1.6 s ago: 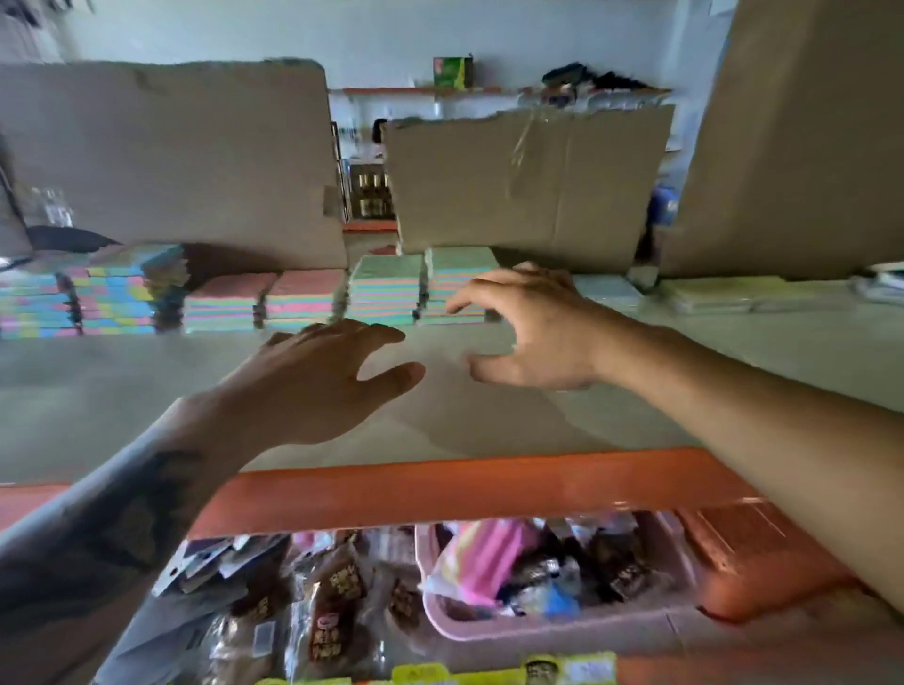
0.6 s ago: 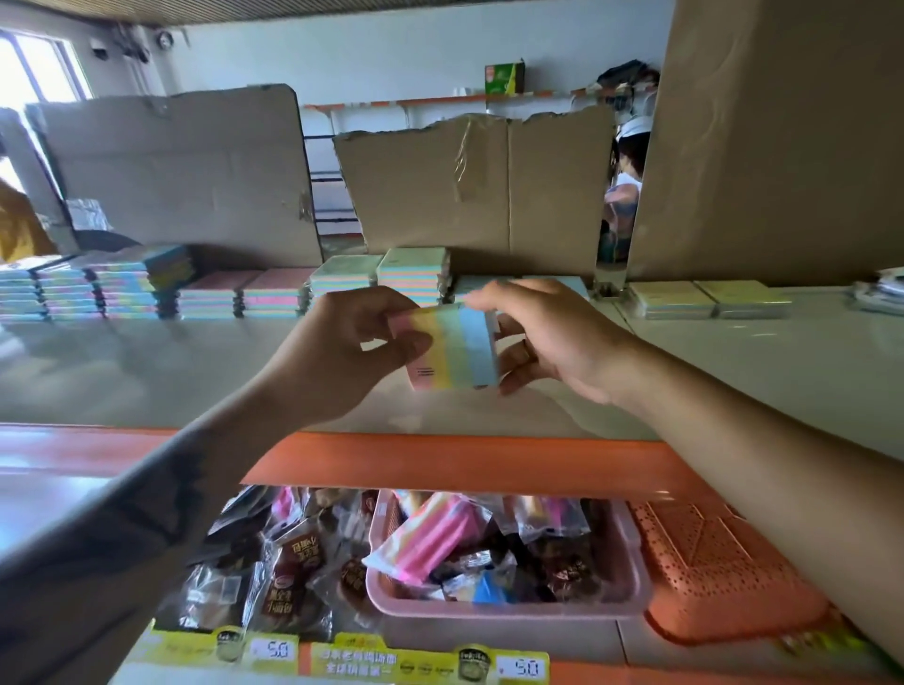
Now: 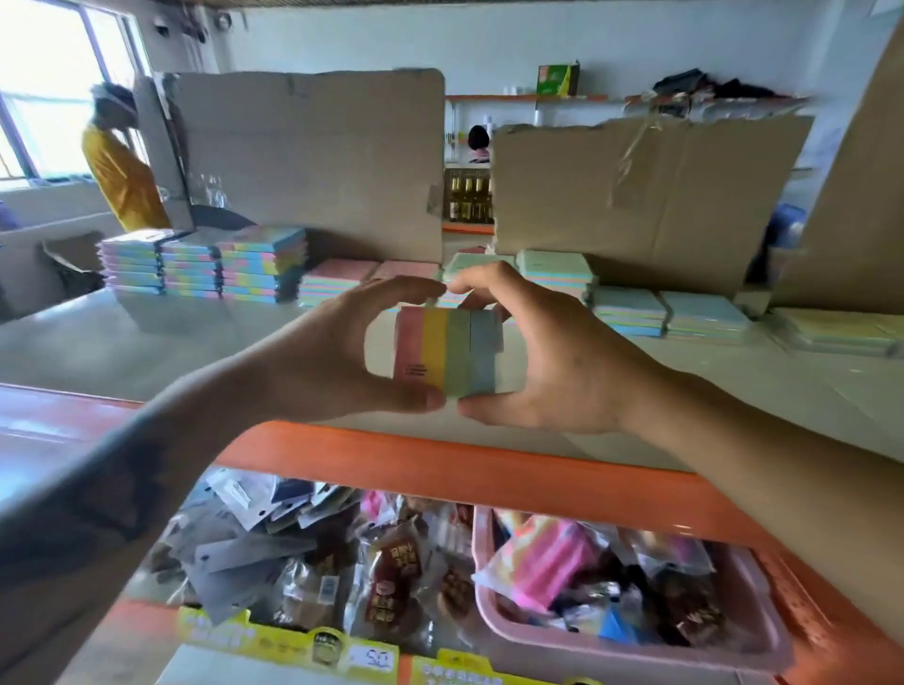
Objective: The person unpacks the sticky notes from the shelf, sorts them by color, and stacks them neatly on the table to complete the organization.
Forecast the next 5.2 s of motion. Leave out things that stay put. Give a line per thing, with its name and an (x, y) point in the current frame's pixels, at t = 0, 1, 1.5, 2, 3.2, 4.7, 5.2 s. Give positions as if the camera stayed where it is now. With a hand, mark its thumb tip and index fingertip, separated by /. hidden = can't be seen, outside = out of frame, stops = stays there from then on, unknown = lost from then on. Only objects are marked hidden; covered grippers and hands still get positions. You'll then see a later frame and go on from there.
pastel striped sticky note pack: (446, 350) (184, 225) hidden hidden hidden hidden hidden
left hand: (445, 409)/(448, 301) (175, 248)/(200, 208) unknown
right hand: (459, 412)/(451, 295) (171, 351)/(234, 314) (175, 353)/(234, 313) (194, 344)/(256, 304) outside outside outside

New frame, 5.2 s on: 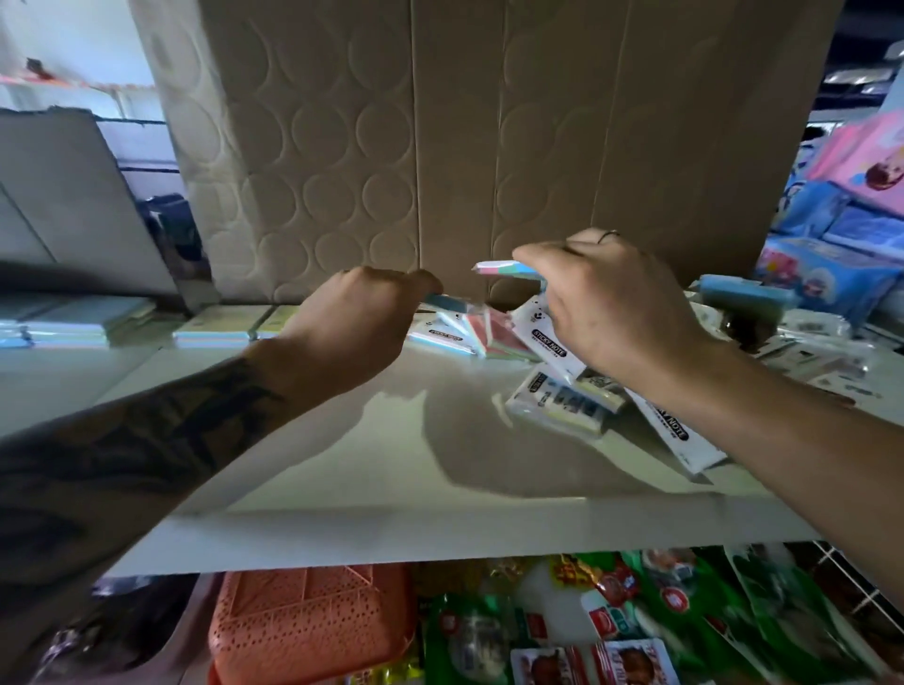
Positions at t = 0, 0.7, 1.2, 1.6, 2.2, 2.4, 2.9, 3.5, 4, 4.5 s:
pink, yellow, green and blue sticky note pack: (445, 302) (21, 422) (28, 426) (3, 407) outside outside outside outside outside outside
pink, green, blue and yellow sticky note pack: (508, 268) (90, 388) (90, 407) (47, 418) outside outside outside outside (95, 400) outside
left hand: (396, 309)/(435, 291) outside/(45, 407) (45, 469)/(81, 388) outside/(28, 409) outside/(16, 386) outside/(3, 370) outside/(16, 356) outside/(40, 358) outside/(18, 383) (14, 367)/(20, 347)
right hand: (571, 287)/(530, 258) (182, 401)/(149, 365) (128, 437)/(161, 409) (59, 438)/(92, 372) (42, 407)/(64, 373) outside/(12, 344) (33, 478)/(8, 417) (13, 480)/(55, 398) (143, 409)/(162, 393) (19, 373)/(102, 347)

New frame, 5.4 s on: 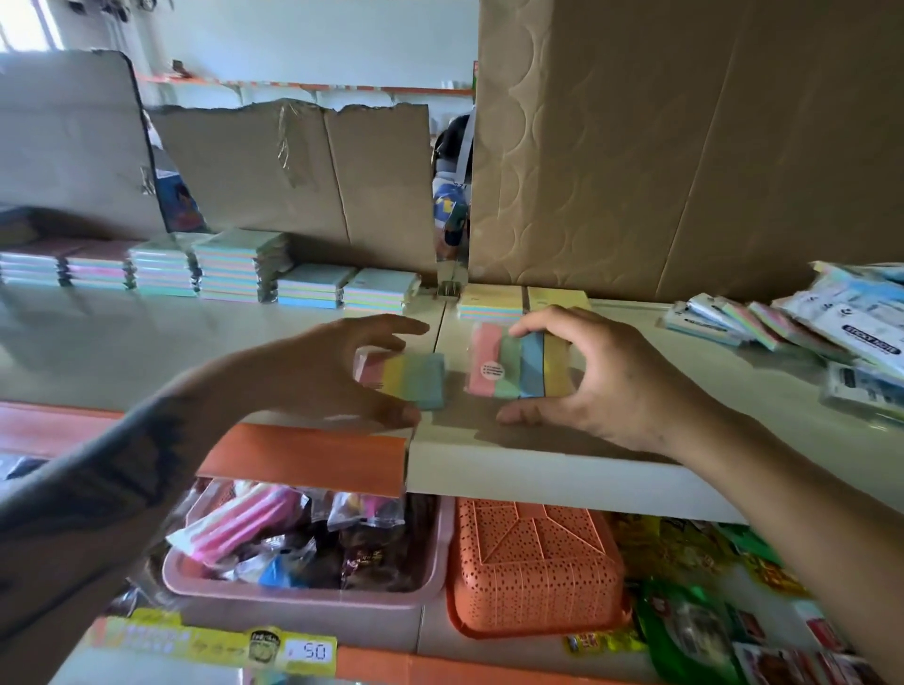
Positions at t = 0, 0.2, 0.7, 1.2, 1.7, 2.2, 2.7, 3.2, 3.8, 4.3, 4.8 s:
pink, yellow, green and blue sticky note pack: (400, 379) (394, 378) (207, 344) outside outside outside outside outside outside outside outside
pink, green, blue and yellow sticky note pack: (518, 362) (496, 370) (317, 359) outside outside outside outside outside stops
left hand: (413, 425)/(433, 333) (405, 416)/(416, 335) (216, 387)/(249, 297) outside outside outside outside outside outside outside outside
right hand: (500, 420)/(507, 335) (477, 418)/(473, 336) (313, 404)/(340, 318) outside/(89, 305) outside outside outside outside outside outside outside

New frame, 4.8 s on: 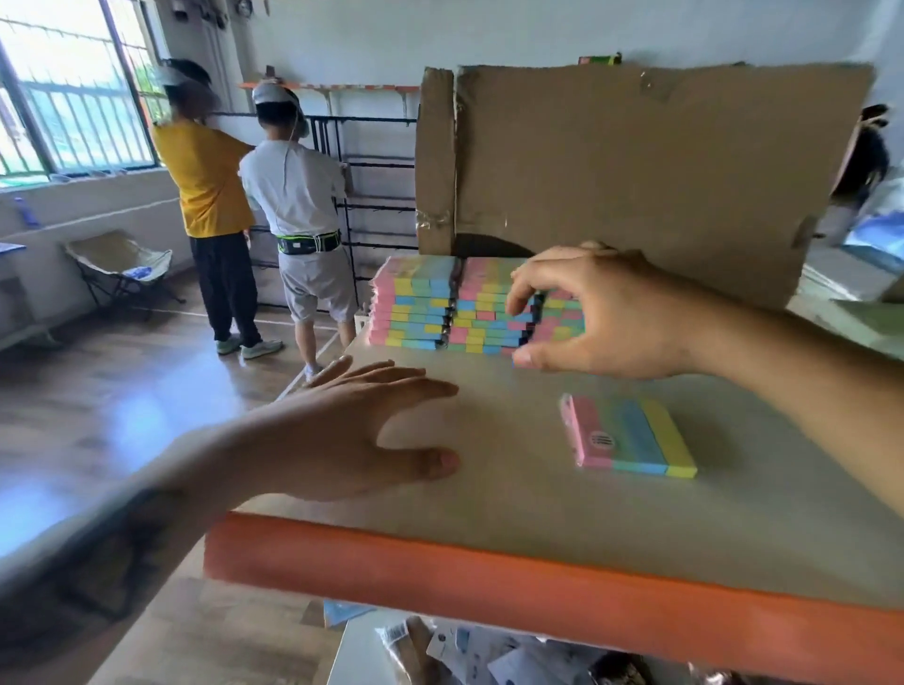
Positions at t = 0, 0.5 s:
left hand: (464, 457)/(468, 377) (618, 474)/(604, 357)
right hand: (510, 358)/(510, 317) (627, 479)/(628, 397)

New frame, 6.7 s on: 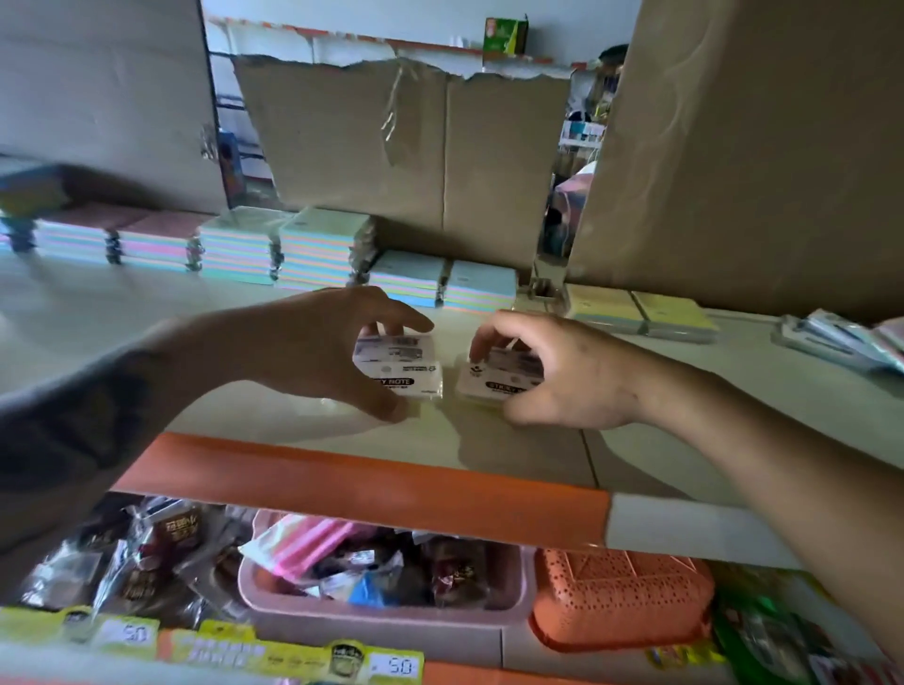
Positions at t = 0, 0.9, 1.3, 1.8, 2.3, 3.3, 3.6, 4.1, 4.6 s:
yellow sticky note pack: (397, 363) (400, 329) (396, 322) (403, 336) (392, 349) (396, 359) (396, 359) (396, 359) hidden
yellow sticky note pack: (503, 376) (503, 390) (503, 390) (503, 390) (501, 382) (452, 310) (465, 317) (509, 344) (578, 369)
left hand: (412, 424)/(435, 341) (386, 341)/(360, 338) (379, 328)/(384, 309) (387, 394)/(400, 281) (377, 392)/(389, 310) (420, 309)/(421, 301) (440, 312)/(434, 312) (457, 409)/(453, 313) (558, 419)/(579, 301)
right hand: (497, 418)/(471, 363) (420, 317)/(423, 298) (402, 383)/(406, 282) (405, 388)/(426, 302) (498, 426)/(483, 365) (459, 379)/(455, 266) (466, 382)/(464, 278) (504, 403)/(508, 312) (577, 428)/(598, 339)

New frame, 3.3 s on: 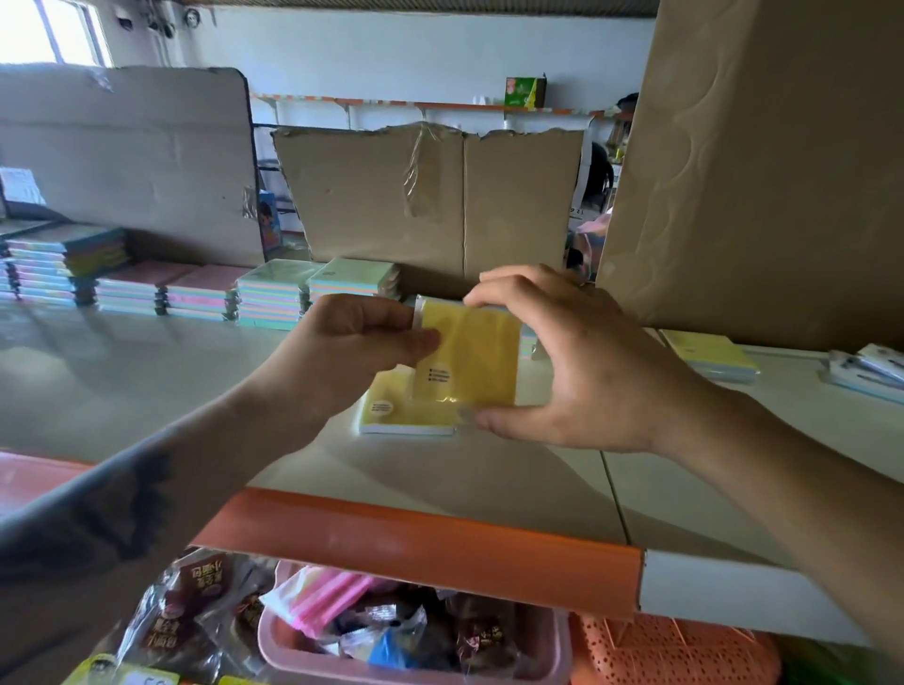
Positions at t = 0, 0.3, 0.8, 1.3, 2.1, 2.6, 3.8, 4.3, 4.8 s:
yellow sticky note pack: (408, 404) (408, 404) (408, 404) hidden hidden hidden (417, 401) (463, 403) (776, 429)
yellow sticky note pack: (468, 354) (481, 361) (526, 388) (599, 413) (625, 332) (626, 335) (634, 335) stops
left hand: (437, 353)/(439, 345) (455, 357)/(451, 356) (473, 456)/(471, 356) (581, 465)/(598, 343) (623, 360)/(619, 308) (625, 355)/(619, 319) (416, 435)/(426, 353) (468, 441)/(464, 350) (723, 496)/(679, 344)
right hand: (475, 424)/(470, 311) (483, 427)/(479, 322) (523, 449)/(526, 354) (601, 476)/(618, 381) (874, 534)/(756, 428) (835, 549)/(751, 433) (517, 502)/(493, 401) (523, 472)/(512, 381) (717, 483)/(685, 389)

